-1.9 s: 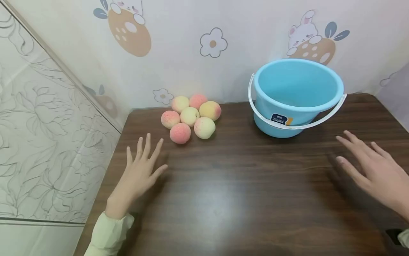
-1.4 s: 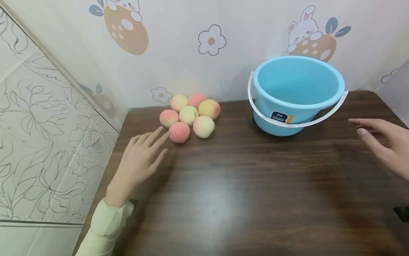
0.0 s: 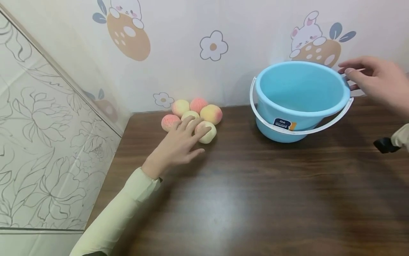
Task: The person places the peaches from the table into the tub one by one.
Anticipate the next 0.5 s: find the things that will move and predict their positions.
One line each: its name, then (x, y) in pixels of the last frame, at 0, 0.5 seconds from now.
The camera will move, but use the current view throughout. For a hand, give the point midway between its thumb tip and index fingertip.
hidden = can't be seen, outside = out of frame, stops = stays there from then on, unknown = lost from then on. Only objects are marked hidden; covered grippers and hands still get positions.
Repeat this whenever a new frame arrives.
right hand: (353, 68) (343, 72)

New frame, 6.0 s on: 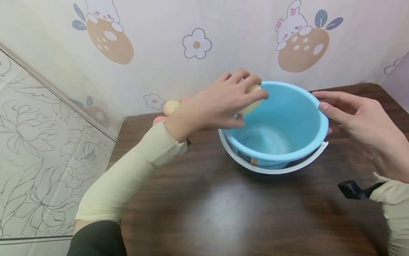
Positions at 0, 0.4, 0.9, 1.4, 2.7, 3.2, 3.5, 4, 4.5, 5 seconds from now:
pale peach with pink speckles: (249, 100) (253, 111) (257, 120) (254, 133) (253, 140) stops
left hand: (259, 105) (267, 117) (269, 125) (267, 138) (264, 142) (274, 136) (274, 130) (276, 113) (263, 89) (238, 83)

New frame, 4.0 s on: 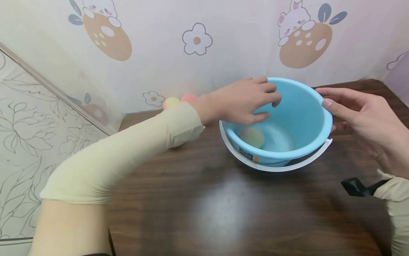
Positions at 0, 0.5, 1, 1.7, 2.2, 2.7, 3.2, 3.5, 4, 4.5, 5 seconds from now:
yellow peach with red tip: (204, 111) (204, 111) (204, 111) (204, 111) (204, 111) (204, 111) (204, 111) (207, 110) (207, 112) (207, 113) (206, 102)
left hand: (279, 111) (265, 86) (240, 80) (227, 94) (223, 102) (220, 106) (219, 109) (220, 110) (219, 114) (219, 115) (219, 102)

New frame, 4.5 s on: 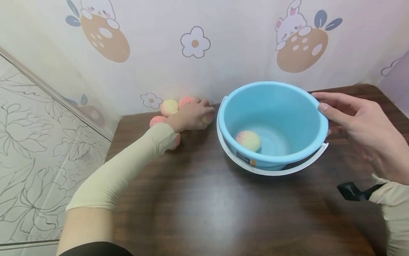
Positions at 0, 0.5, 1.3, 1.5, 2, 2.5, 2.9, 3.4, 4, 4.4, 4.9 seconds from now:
yellow peach with red tip: (204, 115) (203, 105) (202, 93) (201, 89) (203, 82) (207, 82) (211, 80) (223, 84) (240, 95) (253, 103) (264, 116)
left hand: (217, 117) (216, 105) (215, 90) (215, 87) (216, 82) (221, 84) (226, 83) (238, 87) (256, 99) (266, 108) (279, 123)

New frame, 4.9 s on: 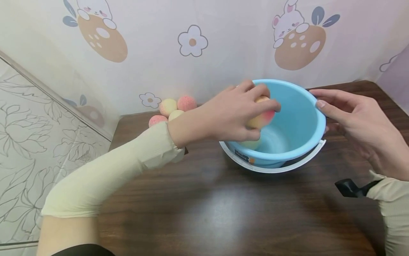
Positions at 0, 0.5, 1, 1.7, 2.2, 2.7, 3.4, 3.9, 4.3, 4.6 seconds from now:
yellow peach with red tip: (261, 114) (269, 121) (275, 130) (273, 140) (278, 147) (270, 147) (264, 149) stops
left hand: (276, 120) (286, 128) (291, 137) (286, 142) (292, 152) (282, 155) (280, 147) (271, 128) (260, 116) (248, 107)

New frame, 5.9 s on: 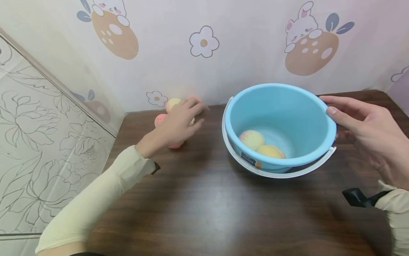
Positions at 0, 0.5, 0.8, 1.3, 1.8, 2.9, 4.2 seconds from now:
left hand: (211, 116) (198, 122) (191, 122) (191, 128) (194, 124) (199, 122) (203, 128)

